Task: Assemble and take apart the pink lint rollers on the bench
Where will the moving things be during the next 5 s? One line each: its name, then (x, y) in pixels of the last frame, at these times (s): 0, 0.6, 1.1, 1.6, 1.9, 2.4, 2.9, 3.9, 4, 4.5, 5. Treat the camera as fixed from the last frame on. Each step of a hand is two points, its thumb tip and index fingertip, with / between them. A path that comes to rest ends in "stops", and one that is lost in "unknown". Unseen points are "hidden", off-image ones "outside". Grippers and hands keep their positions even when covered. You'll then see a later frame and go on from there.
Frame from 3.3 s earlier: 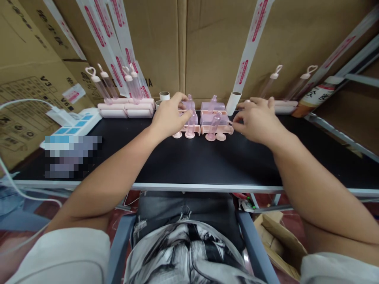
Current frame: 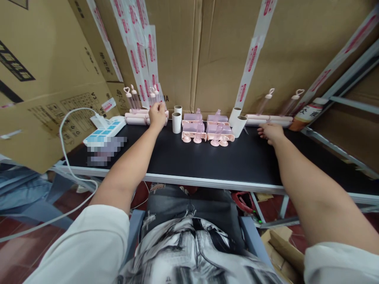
translucent purple handle tube: (218, 133) (218, 133) (218, 133) (218, 133) (218, 133) (218, 133) (219, 132) (211, 136) (211, 134) (209, 137) (208, 143)
pink heart-loop handle cap: hidden hidden hidden hidden hidden (249, 120) (241, 123) (223, 131) (223, 130) (220, 135) (216, 142)
left hand: (163, 102)/(164, 109) (164, 101)/(164, 108) (179, 105)/(179, 106) (205, 129)/(207, 126) (205, 129)/(207, 128) (205, 130)/(206, 132) (204, 130)/(208, 128) (213, 142)/(209, 141) (214, 140)/(208, 140) (213, 141)/(207, 141) (210, 148)/(207, 143)

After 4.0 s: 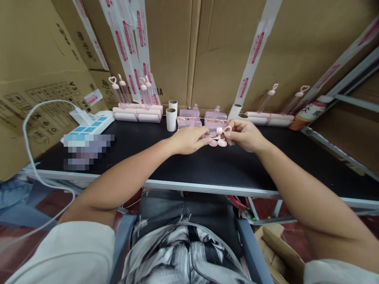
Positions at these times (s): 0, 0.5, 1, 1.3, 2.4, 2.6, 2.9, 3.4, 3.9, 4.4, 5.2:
white lint paper roll: (242, 117) (242, 117) (242, 117) (242, 117) (239, 124) (256, 109) (220, 120) (210, 114) (215, 115) (212, 108) (218, 115)
translucent purple handle tube: (209, 133) (206, 137) (205, 143) (205, 148) (203, 153) (200, 152) (196, 152) stops
pink heart-loop handle cap: (223, 130) (220, 135) (214, 143) (212, 149) (214, 154) stops
round pink end cap: (222, 144) (222, 144) (222, 144) (222, 144) (222, 144) (222, 144) (222, 144) (222, 144) (224, 145) (235, 117) (239, 112)
left hand: (212, 140)/(206, 139) (211, 142)/(204, 141) (207, 149)/(204, 143) (206, 152)/(203, 148) (205, 157)/(201, 152) (212, 150)/(211, 140) (216, 130)/(207, 114) (206, 117)/(197, 110) (204, 114)/(198, 109) (199, 106)/(195, 110) (207, 114)/(201, 117)
right hand: (224, 134)/(230, 135) (217, 140)/(221, 137) (211, 149)/(219, 153) (212, 151)/(220, 154) (238, 122)/(247, 110) (255, 105)/(260, 101) (233, 114)/(233, 114) (224, 141)/(223, 142) (221, 147)/(218, 142) (231, 118)/(235, 118) (237, 119)/(238, 111)

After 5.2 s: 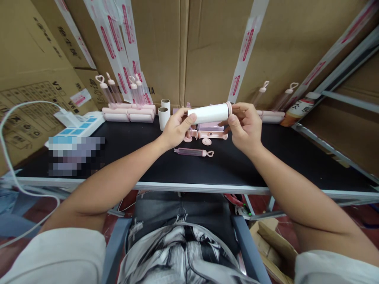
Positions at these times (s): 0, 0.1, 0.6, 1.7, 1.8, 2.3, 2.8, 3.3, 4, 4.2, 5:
white lint paper roll: (208, 114) (208, 114) (207, 113) (188, 114) (189, 114) (189, 114) (202, 125) (202, 125) (201, 136) (202, 141) (202, 141)
round pink end cap: (207, 141) (207, 141) (207, 141) (207, 141) (207, 141) (207, 142) (208, 144) (210, 145) (224, 123) (222, 124) hidden
left hand: (199, 113)/(193, 116) (198, 113)/(193, 116) (197, 113)/(193, 116) (192, 104)/(188, 110) (193, 103)/(187, 107) (202, 113)/(192, 111) (211, 139)/(208, 121) (211, 139)/(208, 122) (211, 146)/(205, 137) (212, 150)/(202, 144) (211, 150)/(207, 136)
right hand: (229, 117)/(230, 109) (228, 118)/(230, 109) (226, 119)/(229, 112) (206, 140)/(195, 134) (208, 138)/(196, 133) (208, 141)/(206, 140) (208, 143)/(208, 144) (208, 145)/(208, 145) (213, 124)/(223, 124) (214, 125)/(212, 124) (204, 157)/(200, 116)

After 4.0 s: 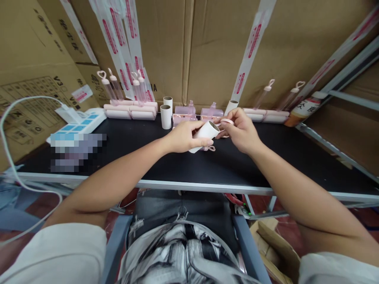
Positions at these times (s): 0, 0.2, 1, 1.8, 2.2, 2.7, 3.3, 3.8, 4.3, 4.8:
white lint paper roll: (204, 135) (205, 140) (206, 140) (197, 120) (196, 116) (196, 116) (201, 126) (206, 138) (204, 140) (203, 141)
pink roller frame: hidden hidden hidden (218, 133) (224, 126) (218, 137) (215, 144) (216, 148) (213, 147) (208, 148)
left hand: (214, 146)/(208, 136) (215, 149)/(204, 143) (214, 149)/(210, 135) (206, 113)/(198, 101) (200, 105)/(196, 100) (199, 104)/(196, 100) (208, 115)/(205, 111) (217, 133)/(214, 122) (208, 148)/(215, 125) (196, 150)/(213, 135)
right hand: (216, 123)/(227, 122) (218, 124)/(215, 122) (207, 156)/(204, 114) (230, 138)/(231, 135) (235, 122)/(232, 123) (225, 121)/(223, 118) (223, 120)/(222, 124) (220, 123)/(222, 126) (227, 126)/(221, 128) (216, 136)/(214, 144)

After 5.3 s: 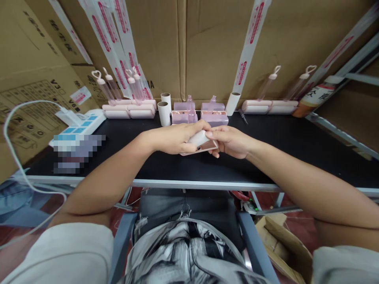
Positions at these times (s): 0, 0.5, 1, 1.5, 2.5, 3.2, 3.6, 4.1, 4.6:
white lint paper roll: (199, 139) (201, 134) (195, 126) (182, 117) (175, 111) (176, 112) (178, 113) stops
pink roller frame: (203, 148) (208, 140) (201, 130) (192, 121) (186, 115) (187, 115) (188, 116) (189, 115) (188, 118)
translucent purple handle tube: (190, 142) (190, 142) (190, 142) (190, 142) (202, 125) (201, 127) (203, 127) (200, 129) (201, 131)
left hand: (193, 149)/(206, 136) (193, 147)/(209, 122) (192, 137)/(202, 110) (187, 121)/(189, 103) (186, 116)/(188, 96) (188, 122)/(186, 96) (188, 125)/(187, 95) (187, 124)/(187, 98) (190, 126)/(189, 100)
right hand: (203, 134)/(205, 143) (207, 126)/(209, 134) (210, 120)/(215, 128) (198, 153)/(198, 146) (215, 126)/(209, 132) (213, 127)/(203, 127) (214, 127)/(204, 127) (209, 130)/(201, 128) (209, 137)/(202, 128)

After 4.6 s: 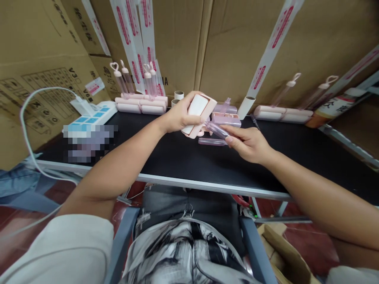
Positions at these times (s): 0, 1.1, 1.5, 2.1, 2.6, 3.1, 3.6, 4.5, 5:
white lint paper roll: (195, 112) (228, 94) (226, 105) (229, 120) (228, 121) (233, 125) (237, 124) (282, 122) (294, 122)
pink roller frame: (204, 118) (215, 100) (214, 111) (219, 124) (217, 125) (221, 128) (227, 125) (279, 117) (296, 114)
translucent purple handle tube: (219, 131) (197, 115) (195, 123) (201, 130) (200, 130) (204, 130) (209, 133) (296, 110) (321, 104)
pink heart-loop handle cap: hidden (178, 135) (175, 136) (176, 139) (180, 139) (183, 140) (187, 140) (304, 102) (344, 89)
translucent purple roller cover: (227, 121) (226, 126) (248, 112) (241, 118) (241, 118) (235, 125) (239, 124) (282, 124) (293, 124)
left hand: (207, 125)/(206, 99) (216, 106)/(208, 105) (218, 116)/(206, 119) (213, 128)/(210, 129) (213, 131)/(210, 130) (214, 135)/(209, 133) (221, 134)/(210, 123) (211, 127)/(208, 127) (199, 109)/(199, 112)
right hand: (225, 138)/(216, 128) (223, 128)/(222, 118) (245, 112)/(243, 108) (238, 120)/(233, 104) (240, 121)/(235, 103) (229, 128)/(225, 110) (221, 136)/(224, 110) unknown

